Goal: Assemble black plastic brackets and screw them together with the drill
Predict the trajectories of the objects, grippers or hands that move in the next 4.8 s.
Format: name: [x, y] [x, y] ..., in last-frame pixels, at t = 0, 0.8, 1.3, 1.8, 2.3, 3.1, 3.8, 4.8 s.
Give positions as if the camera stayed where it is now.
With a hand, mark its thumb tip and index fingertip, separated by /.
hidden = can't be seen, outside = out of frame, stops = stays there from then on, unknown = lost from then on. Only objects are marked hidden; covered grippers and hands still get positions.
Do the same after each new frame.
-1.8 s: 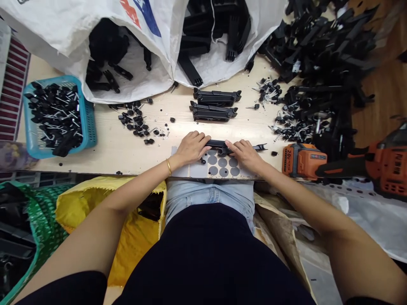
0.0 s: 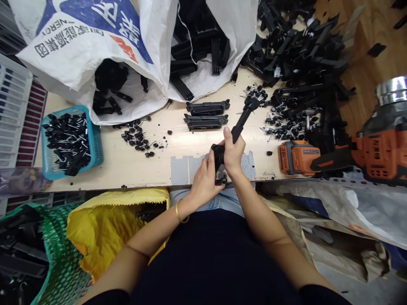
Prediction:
black folding bracket assembly: [224, 152] [218, 192] [206, 186] [217, 163] [201, 129] [207, 132] stops
long black plastic bracket bar: [182, 87] [182, 87] [182, 87] [182, 87] [180, 81] [233, 158] [217, 161] [216, 159]
short black plastic link: [124, 97] [124, 97] [124, 97] [124, 97] [124, 97] [140, 101] [204, 161] [208, 157]
left hand: [228, 181]/[213, 146] [208, 202]/[216, 178] [203, 199]/[210, 175] [219, 172]/[216, 145] [225, 144]/[224, 130] [155, 105]/[149, 106] [206, 161]/[206, 154] [209, 158]/[210, 151]
right hand: [227, 127]/[224, 136] [229, 201]/[239, 191] [211, 199]/[224, 203] [209, 125]/[209, 123] [188, 87]/[187, 80] [235, 161]/[234, 155] [214, 163]/[211, 154] [215, 162]/[211, 152]

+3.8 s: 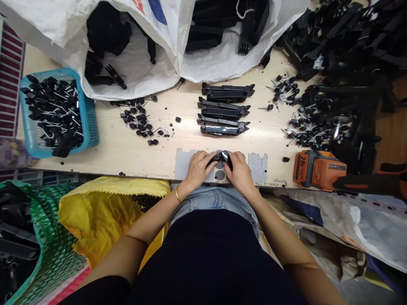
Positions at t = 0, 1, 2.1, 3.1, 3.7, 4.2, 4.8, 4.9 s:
long black plastic bracket bar: [228, 161] [227, 158] [227, 159] [233, 169] [233, 167] [235, 167] [232, 159] [234, 164]
short black plastic link: [214, 158] [218, 154] [220, 156] [220, 156] [221, 153] [220, 153] [232, 193] [236, 199]
black forked bracket arm: hidden hidden hidden hidden [358, 54] [282, 143] [278, 151] [278, 153]
left hand: [217, 161]/[218, 152] [221, 156]/[222, 149] [222, 152]/[224, 145] [222, 155]/[228, 148] [222, 154]/[228, 146] [225, 164]/[234, 149] [237, 165]/[233, 164] [241, 170]/[236, 171]
right hand: [225, 163]/[223, 152] [226, 162]/[223, 150] [226, 162]/[224, 150] [249, 142]/[245, 134] [355, 56]/[360, 56] [269, 143]/[274, 143] [271, 152]/[270, 153] [281, 149]/[272, 154]

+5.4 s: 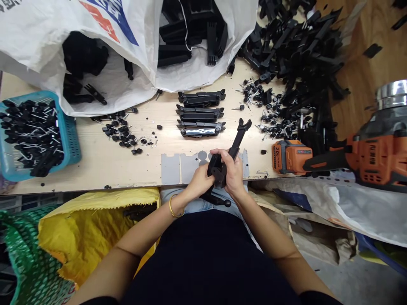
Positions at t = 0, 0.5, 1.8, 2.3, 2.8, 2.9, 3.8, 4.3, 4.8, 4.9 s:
long black plastic bracket bar: [214, 167] [216, 174] [202, 154] [202, 154] [202, 154] [202, 154] [202, 153] [200, 154] [196, 153] [195, 153]
short black plastic link: [219, 201] hidden hidden [189, 167] [189, 167] [189, 167] [189, 168] [188, 167] stops
black forked bracket arm: [236, 144] [234, 147] [236, 152] [236, 152] [234, 152] [235, 152] stops
black knob screw: hidden hidden [257, 101] [249, 129] [223, 152] [223, 151] hidden hidden hidden hidden
black knob screw: hidden hidden hidden [131, 135] [144, 134] [144, 132] [181, 153] [178, 153] hidden hidden
left hand: [219, 172]/[217, 172] [218, 181]/[218, 176] [209, 156]/[216, 148] [132, 137]/[135, 133] [142, 132]/[145, 131] [141, 131]/[145, 130] [181, 154]/[183, 151] [180, 153]/[182, 152] [181, 161]/[177, 145] [190, 169]/[178, 149]
right hand: [226, 148]/[219, 157] [226, 143]/[227, 160] [258, 108]/[257, 101] [249, 132]/[250, 128] [227, 153]/[220, 152] [228, 152]/[221, 152] [222, 152]/[215, 150] [221, 153]/[216, 152] [197, 160]/[181, 150] [198, 158]/[181, 150]

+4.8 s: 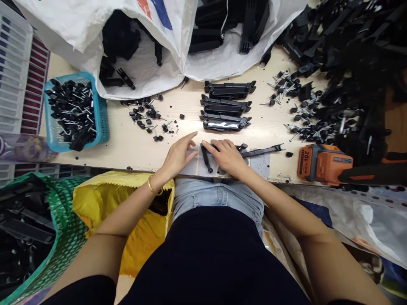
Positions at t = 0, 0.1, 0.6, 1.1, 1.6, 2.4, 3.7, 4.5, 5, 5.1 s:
long black plastic bracket bar: [215, 147] [214, 147] [214, 147] [213, 147] [216, 147] [231, 165] [219, 176] [219, 174] [236, 154] [233, 153]
short black plastic link: [207, 159] [206, 158] [210, 155] [206, 155] [209, 157] [238, 195] [226, 203] [226, 199] hidden hidden
black forked bracket arm: [259, 152] [261, 150] [257, 150] [259, 151] [260, 152] [273, 127] [258, 140] [262, 131] [281, 133] [274, 131]
left hand: [201, 153]/[198, 137] [208, 163]/[198, 141] [213, 159]/[200, 144] [209, 163]/[197, 141] [207, 158]/[200, 137] [240, 177]/[232, 179] [222, 159]/[234, 159] [223, 156]/[232, 155] [241, 187]/[234, 148] [235, 172]/[229, 139]
right hand: [216, 155]/[202, 142] [217, 152]/[201, 143] [214, 153]/[200, 143] [218, 152]/[203, 141] [215, 152]/[202, 142] [261, 133]/[247, 149] [244, 145]/[234, 159] [240, 142]/[229, 156] [260, 131]/[244, 143] [257, 131]/[244, 141]

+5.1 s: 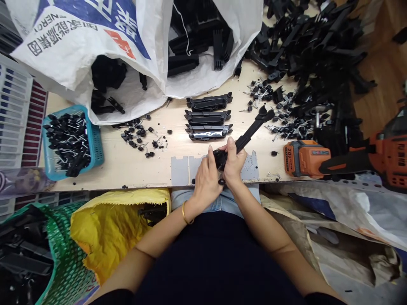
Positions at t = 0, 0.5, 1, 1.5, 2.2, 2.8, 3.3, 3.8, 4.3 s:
long black plastic bracket bar: [219, 159] [216, 178] [216, 186] [212, 189] [211, 147] [214, 144] [215, 135] [211, 136] [211, 136]
black forked bracket arm: [249, 134] [231, 179] hidden hidden hidden hidden hidden hidden hidden
long black plastic bracket bar: [218, 49] [218, 49] [218, 49] [218, 49] [218, 49] [220, 47] [243, 94] [242, 161] [223, 168]
short black plastic link: [116, 105] [116, 105] [116, 105] [116, 105] [116, 105] [116, 105] [116, 105] [117, 102] [200, 163]
left hand: [222, 177]/[211, 147] [206, 184]/[217, 163] [216, 198]/[220, 173] [207, 201]/[213, 171] [224, 155]/[228, 142] [227, 152]/[228, 135] [232, 145]/[232, 125] [125, 105]/[119, 100] [192, 168]/[198, 157]
right hand: [232, 137]/[225, 147] [229, 183]/[236, 177] [223, 192]/[235, 191] [215, 202]/[225, 206] [240, 99]/[242, 93] [224, 63]/[220, 60] [259, 92]/[260, 89] [254, 159]/[254, 158] [231, 168]/[222, 163]

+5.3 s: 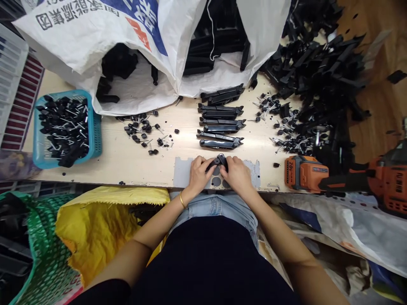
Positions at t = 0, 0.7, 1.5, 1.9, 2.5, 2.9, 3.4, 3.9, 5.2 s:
long black plastic bracket bar: [223, 162] [221, 163] [222, 161] [222, 160] [222, 158] [224, 160] [230, 173] [227, 176] [232, 176]
short black plastic link: [212, 164] [214, 158] [214, 159] [213, 157] [215, 160] [214, 161] [214, 159] [213, 161] [227, 208]
black forked bracket arm: hidden hidden hidden hidden hidden hidden hidden [315, 134] [255, 149]
left hand: [214, 165]/[214, 158] [214, 161]/[213, 155] [213, 162]/[211, 158] [215, 161]/[213, 156] [217, 159]/[218, 155] [216, 160]/[218, 154] [216, 160]/[219, 154] [213, 162]/[218, 152] [230, 178]/[228, 176]
right hand: [226, 167]/[227, 164] [222, 166]/[219, 158] [221, 167]/[218, 157] [221, 168]/[218, 157] [222, 168]/[218, 157] [220, 169]/[218, 158] [308, 111]/[315, 106] [364, 124]/[361, 123] [245, 153]/[235, 163]

